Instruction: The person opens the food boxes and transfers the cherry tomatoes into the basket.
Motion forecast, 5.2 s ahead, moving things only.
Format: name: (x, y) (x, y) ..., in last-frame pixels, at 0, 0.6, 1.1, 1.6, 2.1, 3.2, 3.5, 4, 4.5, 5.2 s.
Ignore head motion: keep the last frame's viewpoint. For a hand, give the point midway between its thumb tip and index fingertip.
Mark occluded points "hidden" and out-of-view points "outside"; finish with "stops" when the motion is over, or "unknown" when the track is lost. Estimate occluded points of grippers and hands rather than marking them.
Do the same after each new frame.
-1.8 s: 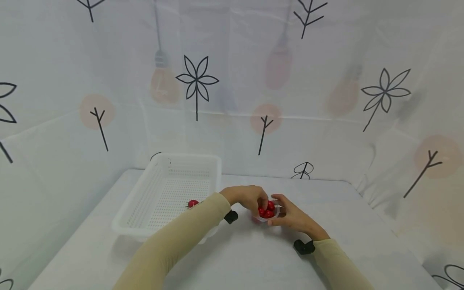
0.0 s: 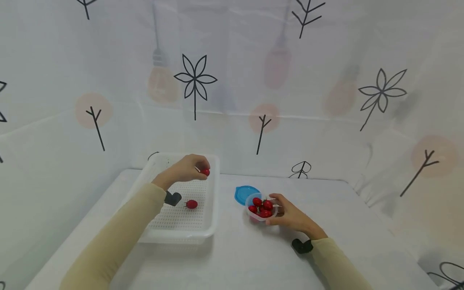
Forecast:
red cherry tomato: (205, 172) (201, 183) (198, 190) (198, 193) stops
left hand: (214, 175) (209, 186) (205, 194) (204, 197) (205, 195) (233, 182) (247, 185) (262, 193) (268, 202) (268, 206)

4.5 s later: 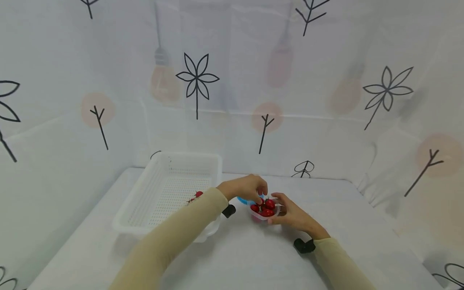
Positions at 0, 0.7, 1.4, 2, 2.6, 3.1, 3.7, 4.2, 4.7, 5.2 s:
red cherry tomato: (259, 201) (261, 202) hidden hidden hidden hidden (262, 201) (258, 191) (243, 186) (222, 178)
left hand: (270, 201) (269, 205) (269, 209) (268, 211) (268, 211) (269, 210) (268, 204) (264, 194) (250, 187) (229, 180)

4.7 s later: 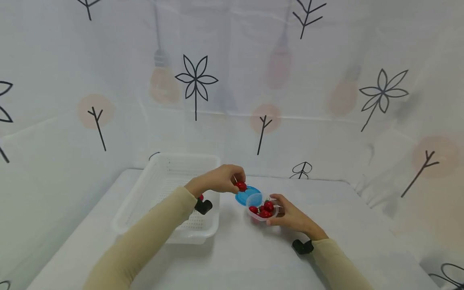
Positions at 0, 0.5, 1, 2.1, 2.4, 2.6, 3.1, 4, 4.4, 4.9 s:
red cherry tomato: (241, 186) (221, 178) (208, 179) (203, 191) stops
left hand: (248, 188) (227, 180) (212, 182) (208, 192) (208, 193) (209, 192) (213, 185) (242, 184) (256, 190) (268, 199)

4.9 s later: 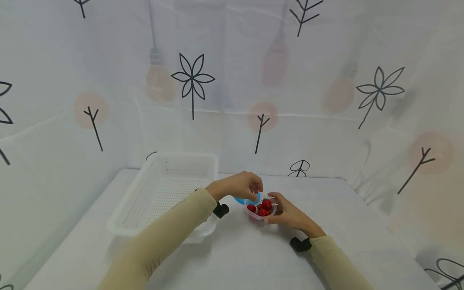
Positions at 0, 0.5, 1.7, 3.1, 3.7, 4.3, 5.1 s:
red cherry tomato: hidden hidden hidden (264, 207) (264, 204) (248, 190) (208, 177)
left hand: (266, 198) (271, 205) (271, 215) (270, 211) (271, 207) (257, 193) (215, 180)

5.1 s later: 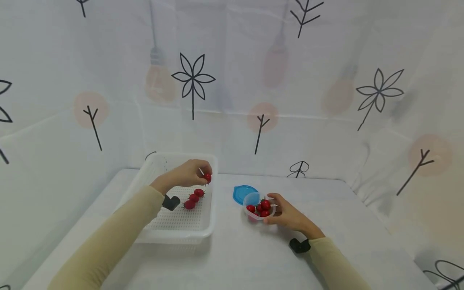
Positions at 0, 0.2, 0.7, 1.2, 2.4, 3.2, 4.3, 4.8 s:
red cherry tomato: (207, 177) (200, 178) (190, 185) (186, 191) (185, 198) stops
left hand: (215, 180) (208, 181) (199, 188) (194, 194) (195, 195) (226, 183) (265, 196) (271, 203)

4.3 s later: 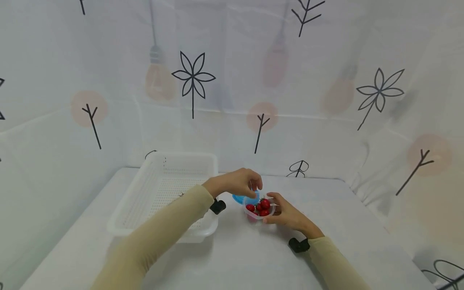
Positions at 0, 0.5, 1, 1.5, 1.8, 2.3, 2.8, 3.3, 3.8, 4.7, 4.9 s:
left hand: (265, 195) (271, 203) (272, 207) (272, 209) (273, 209) (273, 210) (272, 211) (272, 212) (270, 211) (268, 205) (267, 199)

